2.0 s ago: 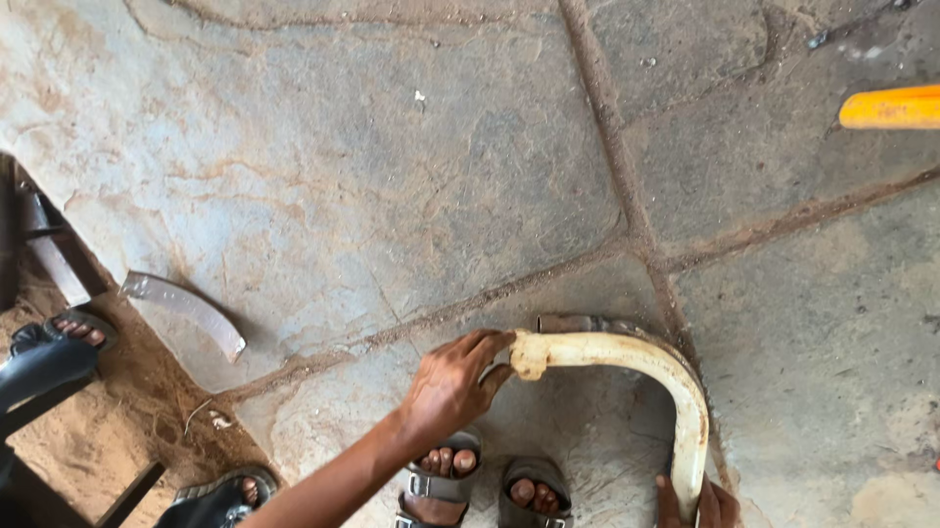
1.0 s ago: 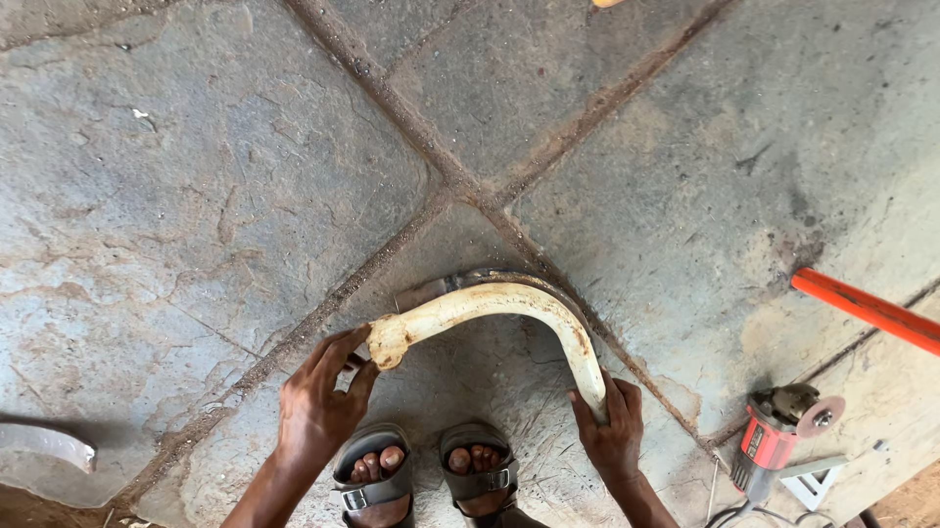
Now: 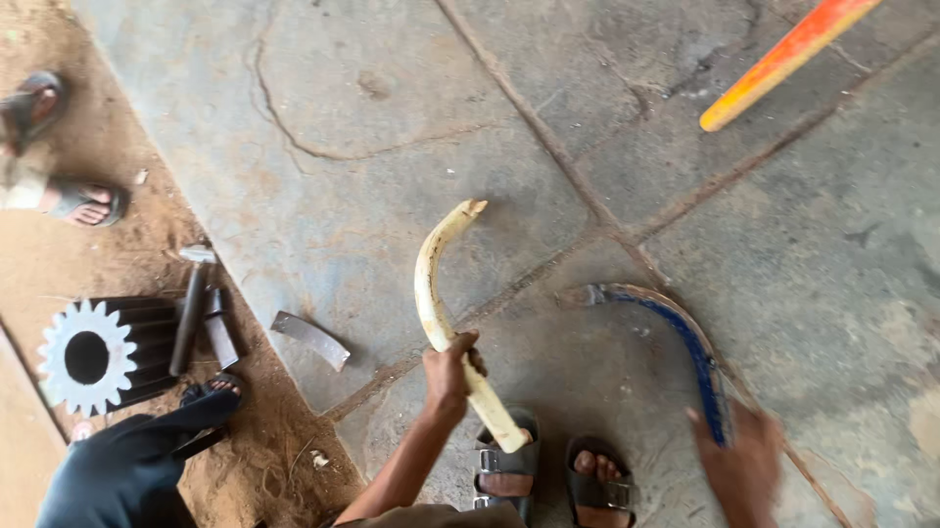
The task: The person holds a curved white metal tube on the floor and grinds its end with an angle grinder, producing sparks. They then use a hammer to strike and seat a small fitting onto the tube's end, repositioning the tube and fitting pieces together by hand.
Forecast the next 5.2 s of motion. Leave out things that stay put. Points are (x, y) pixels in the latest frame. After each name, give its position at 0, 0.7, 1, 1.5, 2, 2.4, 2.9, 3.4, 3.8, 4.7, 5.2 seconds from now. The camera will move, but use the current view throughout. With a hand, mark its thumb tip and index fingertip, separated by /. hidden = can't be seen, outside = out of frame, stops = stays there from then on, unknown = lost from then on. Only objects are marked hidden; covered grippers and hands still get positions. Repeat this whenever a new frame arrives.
curved white metal tube: (426, 271) (483, 287) (519, 274) (514, 233) (599, 227) (600, 254) (622, 279) (626, 276) (626, 276) (626, 276) (575, 273)
curved blue metal pipe: (696, 345) (882, 299) outside stops
red angle grinder: outside outside outside outside outside outside (790, 505) (834, 513) outside outside outside
left hand: (474, 335)/(476, 342) (488, 344)/(484, 346) (514, 321)/(513, 295) (442, 219)/(439, 199) (560, 200)/(559, 183) (605, 202)/(583, 193) (633, 175)/(601, 168) (721, 354)/(711, 319) (753, 466)/(790, 416) outside (609, 234)/(561, 219)
right hand: (692, 418)/(727, 403) (824, 423)/(852, 431) (781, 407)/(785, 382) outside outside outside (758, 508)/(774, 490) (811, 515)/(819, 490) outside outside outside

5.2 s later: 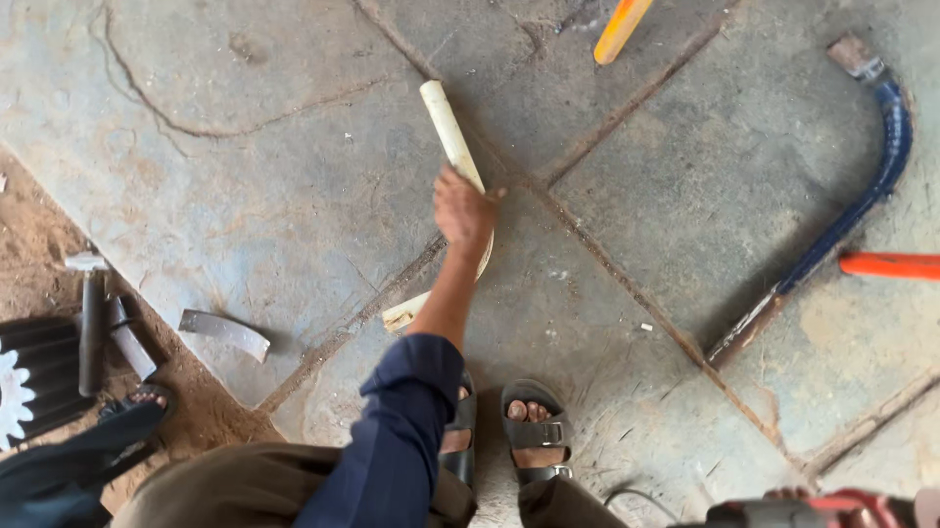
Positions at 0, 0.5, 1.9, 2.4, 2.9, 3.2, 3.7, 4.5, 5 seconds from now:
curved white metal tube: (482, 227) (490, 210) (552, 275) (527, 210) (536, 213) (530, 240) (482, 191) (484, 202) (500, 214)
red angle grinder: (830, 512) (815, 503) (716, 421) (702, 407) (700, 397) (682, 395) (709, 435) (698, 388) (694, 397)
left hand: (515, 184)/(468, 175) (561, 171)/(536, 157) (649, 142)/(631, 155) (708, 161)/(688, 148) (748, 175)/(725, 139) (716, 193)/(689, 168) (690, 139)/(655, 143) (692, 135)/(666, 142) (701, 146)/(690, 155)
right hand: (895, 469)/(842, 448) (816, 466)/(776, 457) (688, 443)/(734, 425) (676, 429)/(719, 396) (672, 417)/(727, 387) (657, 411)/(697, 375) (680, 448)/(729, 429) (672, 406)/(717, 376) (671, 413)/(710, 385)

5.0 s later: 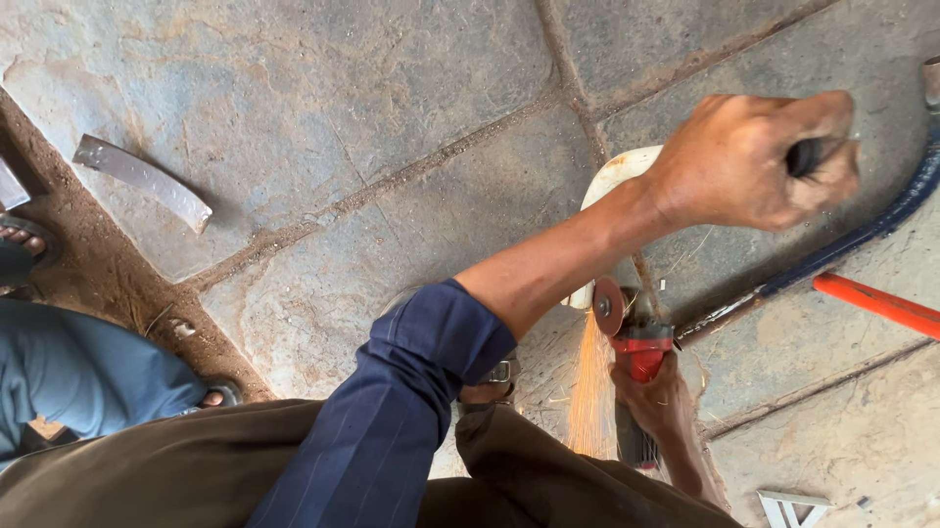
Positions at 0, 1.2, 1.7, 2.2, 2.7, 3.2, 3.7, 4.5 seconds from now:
curved white metal tube: (624, 164) (612, 259) (596, 329) (593, 256) (587, 248) (581, 245) stops
red angle grinder: (640, 361) (633, 423) (612, 438) (599, 425) (604, 402) (604, 403) (606, 410) (606, 411)
left hand: (838, 147)/(821, 153) (768, 279)/(738, 289) (741, 247)/(708, 269) (729, 259)/(710, 278) (771, 277)/(744, 286) (770, 279)/(765, 251) (774, 304)/(753, 265) (777, 312)/(749, 259)
right hand: (616, 370)/(654, 352) (610, 426)/(646, 420) (587, 445)/(623, 435) (576, 438)/(613, 420) (577, 416)/(615, 405) (574, 411)/(611, 399) (575, 421)/(621, 408) (574, 419)/(622, 404)

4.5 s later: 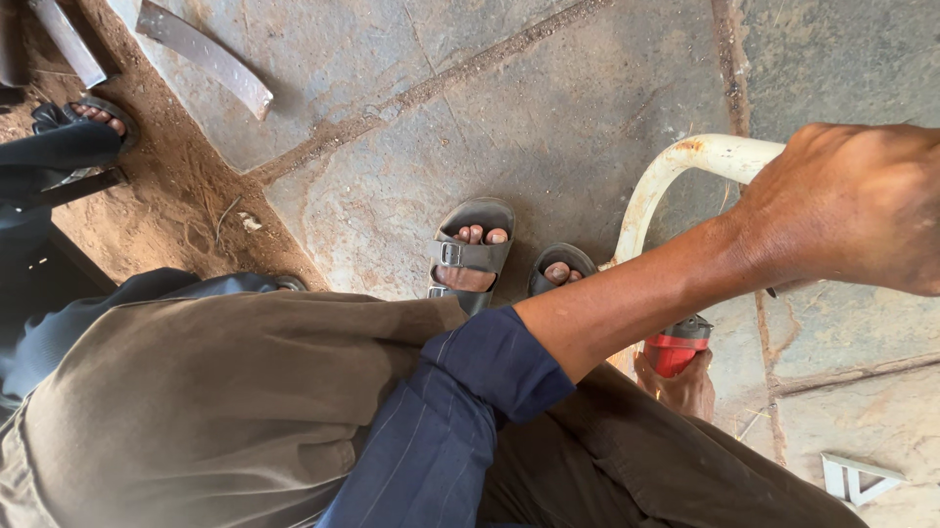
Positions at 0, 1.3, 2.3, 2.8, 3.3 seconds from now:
curved white metal tube: (690, 151) (695, 150) (695, 148) (689, 145) (740, 59)
red angle grinder: (671, 352) (681, 345) (678, 344) (693, 331) (739, 374)
left hand: outside/(935, 184) (939, 241)/(902, 188) outside/(912, 178) outside outside
right hand: (635, 356)/(691, 348) (637, 348)/(685, 345) (636, 343)/(688, 343) (661, 332)/(709, 322) (708, 366)/(752, 364)

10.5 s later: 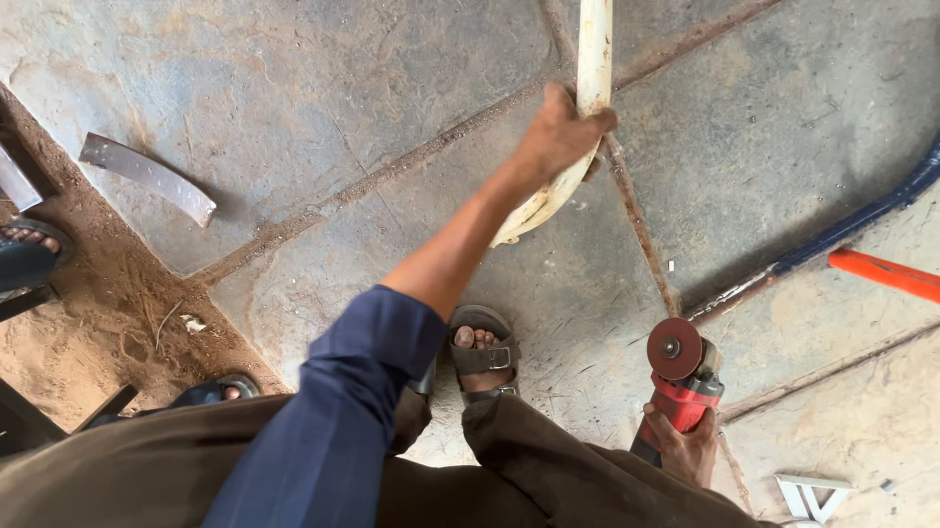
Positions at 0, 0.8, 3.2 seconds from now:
curved white metal tube: (585, 154) (536, 159) (444, 85)
red angle grinder: (679, 406) (655, 398) hidden
left hand: (614, 113)/(586, 105) (585, 77)/(571, 88) (681, 411)/(710, 369)
right hand: (651, 408)/(682, 398) (624, 400)/(661, 393) unknown

